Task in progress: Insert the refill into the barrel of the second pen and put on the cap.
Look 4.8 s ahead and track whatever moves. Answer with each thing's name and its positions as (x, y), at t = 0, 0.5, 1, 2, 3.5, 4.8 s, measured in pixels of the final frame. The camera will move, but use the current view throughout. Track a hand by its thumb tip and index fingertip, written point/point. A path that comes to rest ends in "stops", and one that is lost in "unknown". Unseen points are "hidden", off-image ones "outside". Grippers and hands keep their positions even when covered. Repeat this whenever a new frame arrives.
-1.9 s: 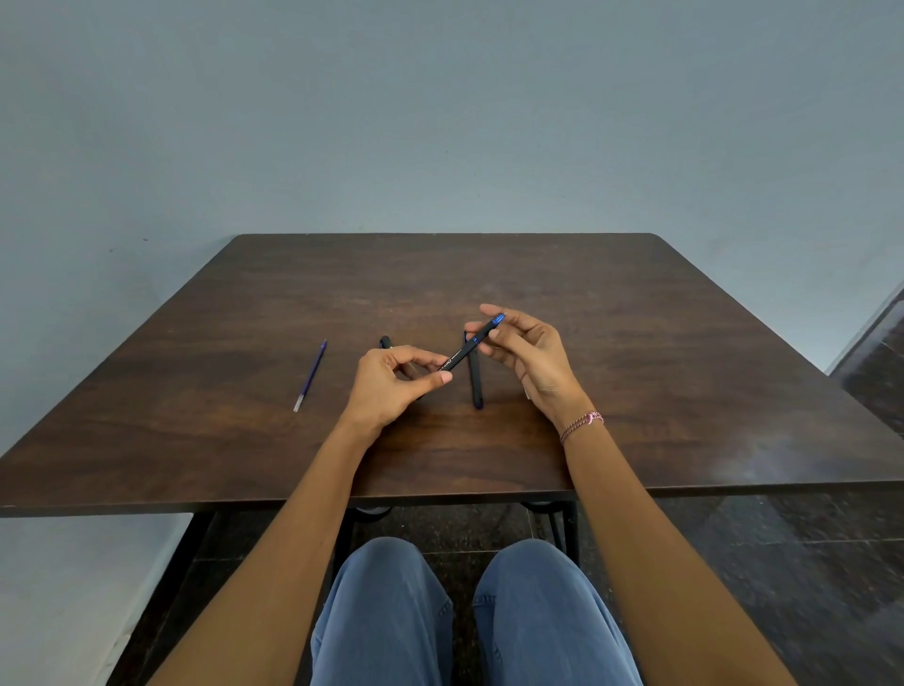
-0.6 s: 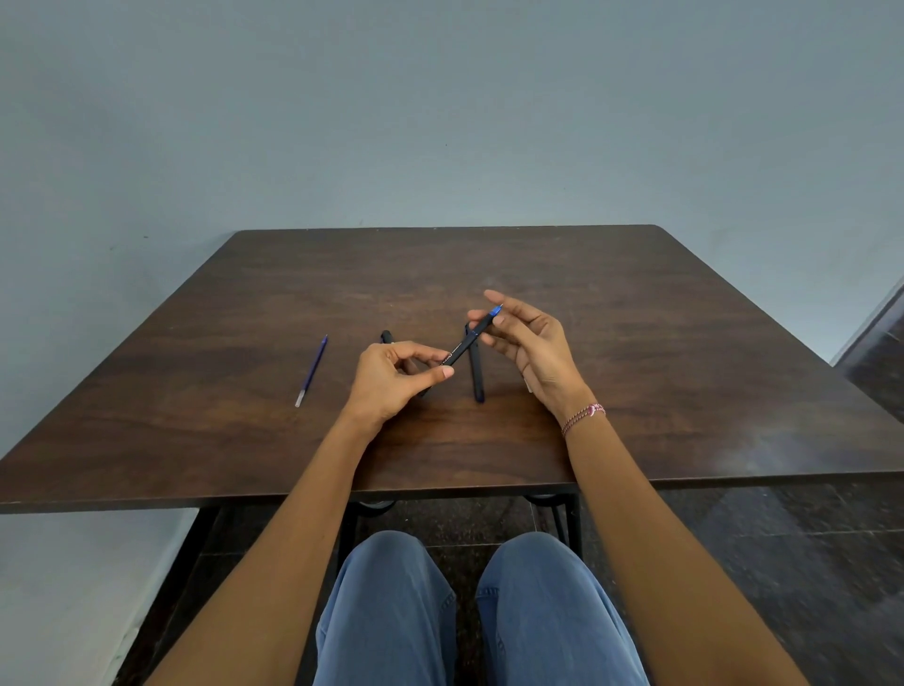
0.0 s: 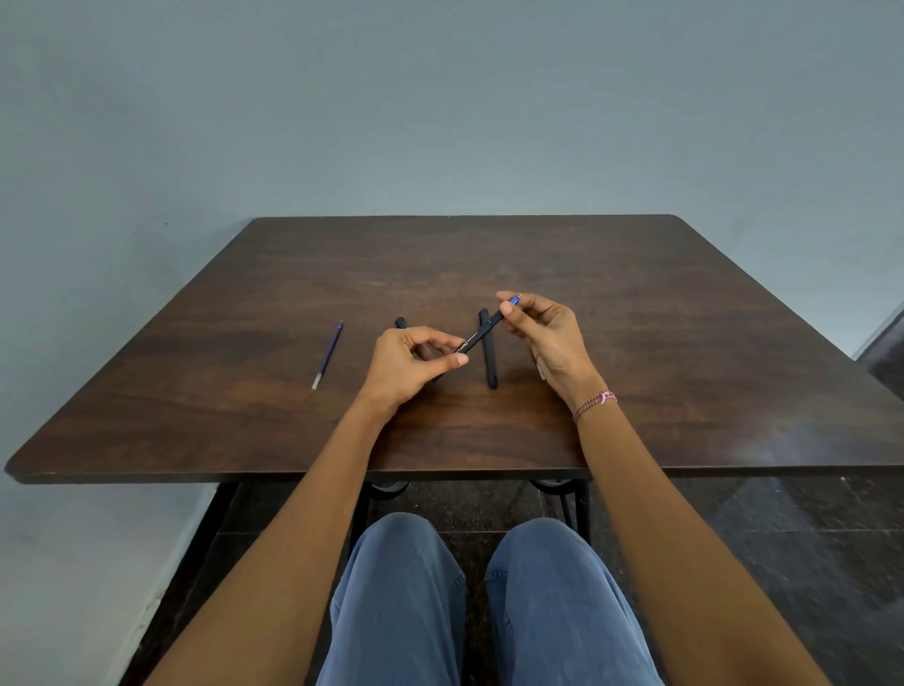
black pen with blue tip: (477, 337) (475, 340) (463, 324) (389, 291) (501, 358) (519, 345)
black pen cap with blue clip: (401, 324) (401, 324) (401, 324) hidden (561, 299) (555, 302)
left hand: (467, 358)/(463, 341) (466, 360)/(463, 342) (453, 346)/(449, 329) (394, 311)/(388, 303) (490, 373)/(491, 363) (493, 389)/(492, 357)
right hand: (498, 310)/(498, 299) (498, 313)/(505, 290) (500, 297)/(509, 277) (405, 335)/(405, 319) (562, 298)/(580, 284) (536, 314)/(565, 286)

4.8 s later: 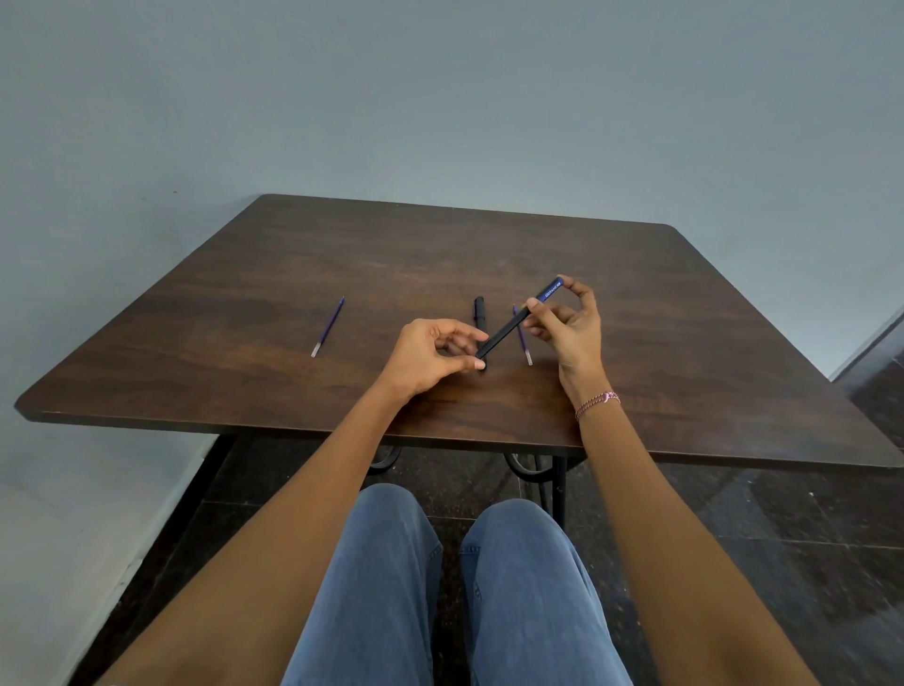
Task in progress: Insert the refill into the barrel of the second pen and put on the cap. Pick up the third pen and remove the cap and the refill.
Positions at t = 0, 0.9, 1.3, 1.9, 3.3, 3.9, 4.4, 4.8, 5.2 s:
black pen with blue tip: (510, 327) (509, 339) (509, 338) (512, 338) (610, 326) (613, 340) stops
black pen cap with blue clip: (547, 291) (540, 302) (542, 301) (542, 297) (600, 307) stops
black pen cap with blue clip: (479, 308) (479, 308) (479, 308) (479, 308) (479, 308) (479, 308) (479, 308) (479, 308) (475, 289)
left hand: (482, 368)/(484, 339) (483, 379)/(477, 365) (484, 380)/(478, 366) (495, 380)/(489, 362) (631, 375)/(622, 360) (629, 358)/(618, 334) (520, 368)/(500, 291) (494, 372)/(474, 283) (491, 371)/(456, 264)
right hand: (529, 302)/(558, 279) (519, 311)/(551, 289) (519, 311)/(551, 288) (521, 312)/(550, 288) (609, 290)/(601, 302) (624, 284)/(609, 294) (618, 269)/(599, 254) (484, 301)/(478, 283) (468, 303)/(485, 273)

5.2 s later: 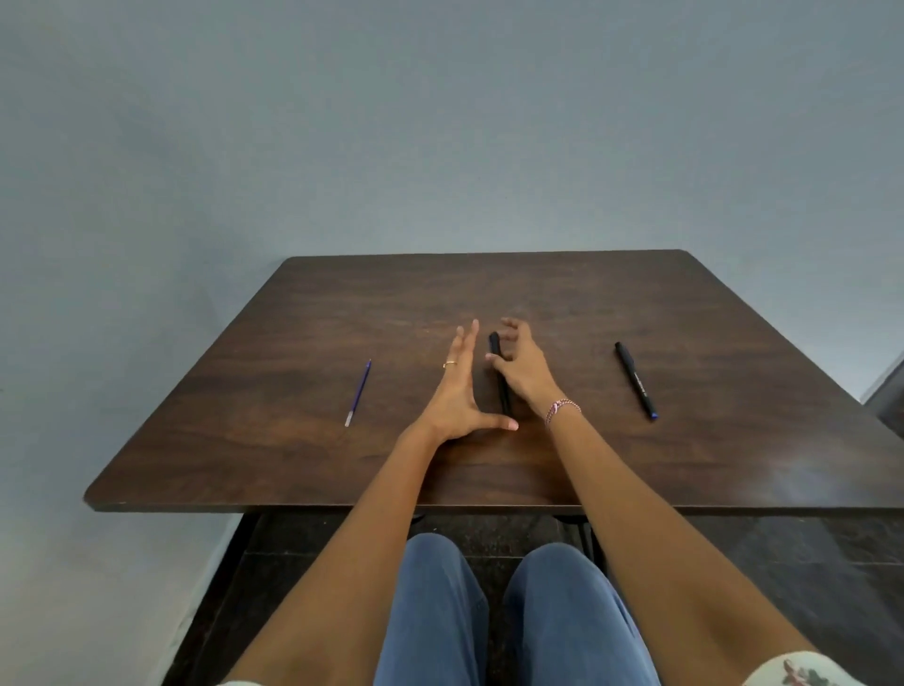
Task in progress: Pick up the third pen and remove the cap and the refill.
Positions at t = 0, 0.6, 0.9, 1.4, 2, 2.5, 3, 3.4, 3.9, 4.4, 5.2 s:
black pen barrel: (503, 386) (490, 382) (486, 386) (472, 393) (475, 386) (472, 386) (468, 381) (471, 385) (481, 374) (479, 373) (470, 376)
black pen cap with blue clip: (494, 344) (473, 328) (469, 333) (459, 331) (470, 326) (463, 318) (432, 313) (421, 312) (451, 342) (454, 352) (456, 365)
black and blue pen tip section: hidden hidden hidden hidden hidden hidden hidden (443, 341) (483, 320) (489, 319) (472, 322)
left hand: (517, 426)/(475, 323) (473, 340)/(475, 342) (465, 331)/(489, 328) (471, 332)/(475, 331) (471, 332)/(486, 338) (465, 323)/(480, 320) (442, 321)/(433, 312) (430, 319)/(417, 312) (453, 345)/(439, 341) (460, 354)/(440, 336) (447, 328)/(458, 309)
right hand: (489, 357)/(503, 325) (483, 360)/(474, 345) (476, 360)/(463, 352) (463, 367)/(454, 370) (468, 359)/(457, 367) (465, 360)/(454, 370) (457, 371)/(449, 366) (455, 372)/(448, 367) (475, 352)/(469, 346) (478, 348)/(472, 344) (469, 350)/(454, 354)

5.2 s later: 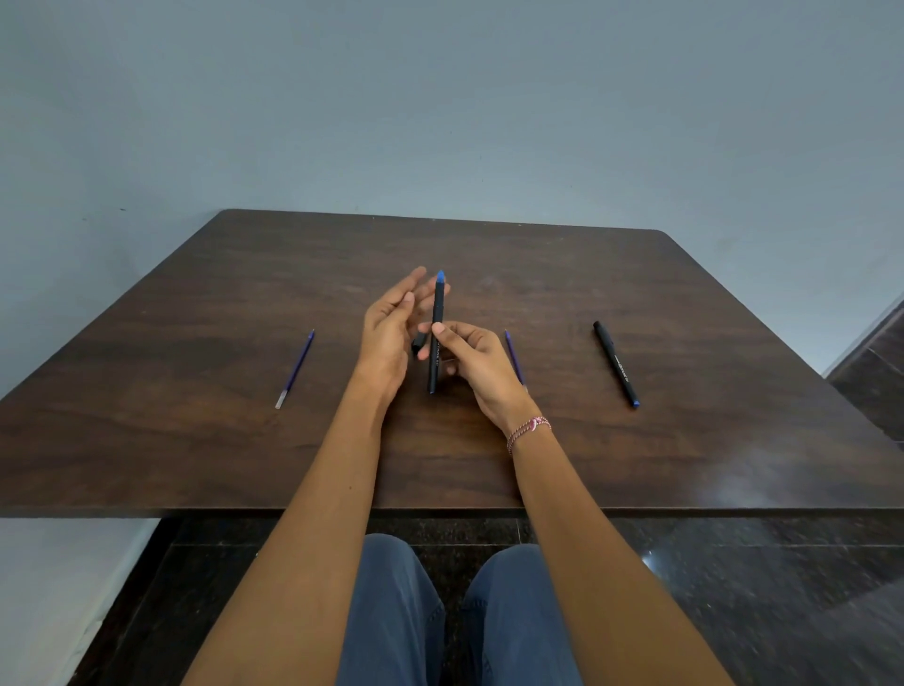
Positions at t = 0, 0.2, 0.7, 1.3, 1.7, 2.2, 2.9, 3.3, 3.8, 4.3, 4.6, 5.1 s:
left hand: (409, 296)/(422, 276) (421, 295)/(438, 277) (433, 301)/(434, 289) (412, 300)/(435, 281) (430, 296)/(429, 278) (421, 298)/(431, 277) (422, 304)/(430, 276) (433, 302)/(435, 275) (428, 301)/(436, 281) (424, 298)/(436, 290) (430, 295)/(428, 286) (431, 301)/(429, 278)
right hand: (434, 324)/(416, 328) (433, 326)/(416, 333) (425, 337)/(415, 344) stops

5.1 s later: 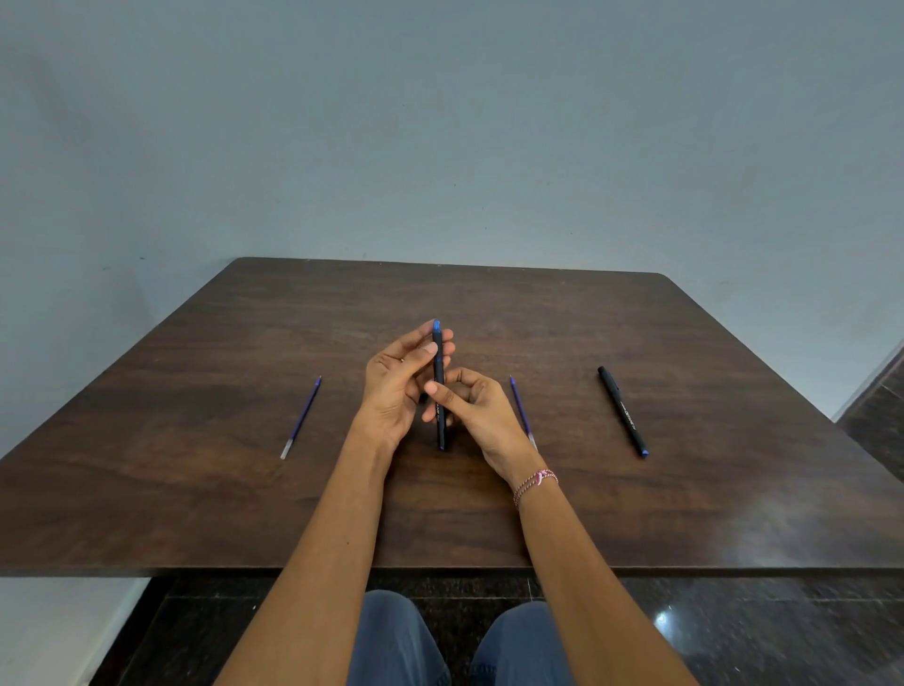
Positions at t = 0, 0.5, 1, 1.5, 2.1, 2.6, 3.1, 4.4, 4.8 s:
black and blue pen tip section: (438, 339) (432, 341) (431, 341) (434, 340) (432, 342) (425, 343) (420, 346) (373, 338) (406, 354)
thin, nearly empty pen refill: hidden hidden hidden hidden hidden hidden hidden (415, 367) (443, 351)
left hand: (436, 349)/(435, 326) (423, 348)/(436, 325) (436, 348)/(431, 324) (429, 344)/(439, 327) (425, 337)/(433, 326) (428, 343)/(424, 325) (426, 342)/(416, 324) (373, 330)/(359, 321) (411, 351)/(402, 335)
right hand: (426, 386)/(426, 383) (422, 388)/(424, 385) (422, 390)/(424, 386) (424, 389)/(424, 385) (422, 390)/(424, 387) (422, 389)/(420, 377) (425, 388)/(426, 369) (422, 390)/(426, 384) (437, 372)/(436, 370)

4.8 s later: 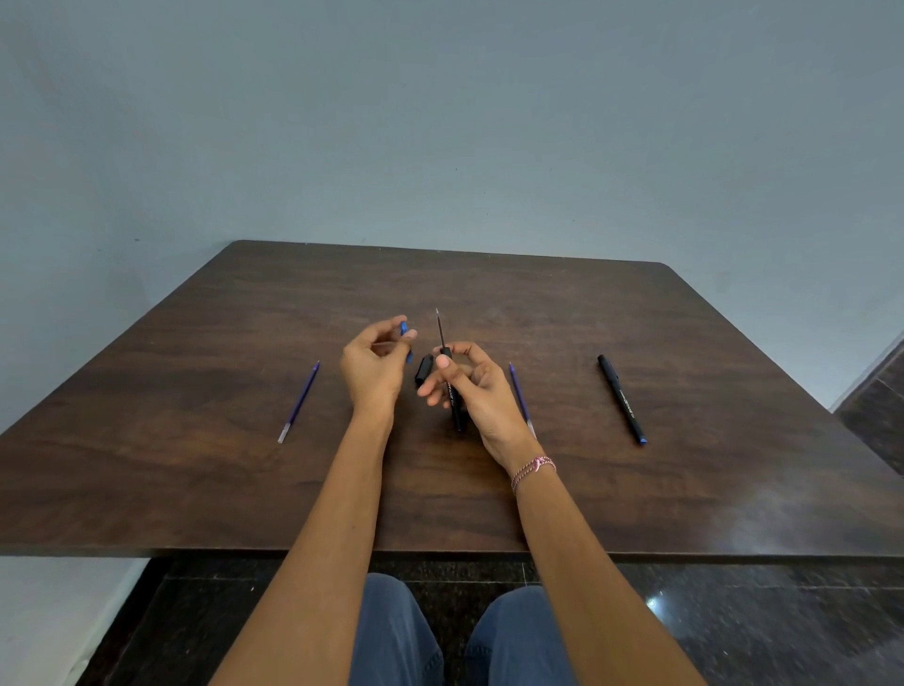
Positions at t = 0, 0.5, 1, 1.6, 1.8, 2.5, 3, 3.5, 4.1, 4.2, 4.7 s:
black pen barrel: (453, 392) (456, 381) (453, 379) (450, 385) (449, 388) (439, 397) (438, 401) (437, 407) (443, 400) stops
black and blue pen tip section: (405, 339) (403, 359) (399, 367) hidden hidden hidden hidden (387, 371) stops
thin, nearly empty pen refill: (442, 337) (445, 329) (446, 329) (449, 329) (446, 332) (433, 341) (419, 337) (400, 332) (377, 328) (373, 329) (345, 341)
left hand: (410, 336)/(401, 321) (407, 357)/(395, 346) (403, 362)/(388, 348) (437, 331)/(431, 326) (435, 328)/(434, 328) (434, 331)/(430, 328) (416, 321)/(413, 320) (389, 314)/(385, 313) (355, 311)/(349, 313) (349, 312)/(343, 314) (336, 312)/(332, 310)
right hand: (437, 358)/(435, 356) (444, 351)/(438, 356) (444, 350)/(434, 349) (443, 352)/(431, 354) (441, 354)/(430, 357) (426, 366)/(422, 372) (420, 372)/(420, 378) (413, 378)/(417, 384) (420, 371)/(422, 379) (420, 371)/(422, 378) (426, 367)/(429, 377)

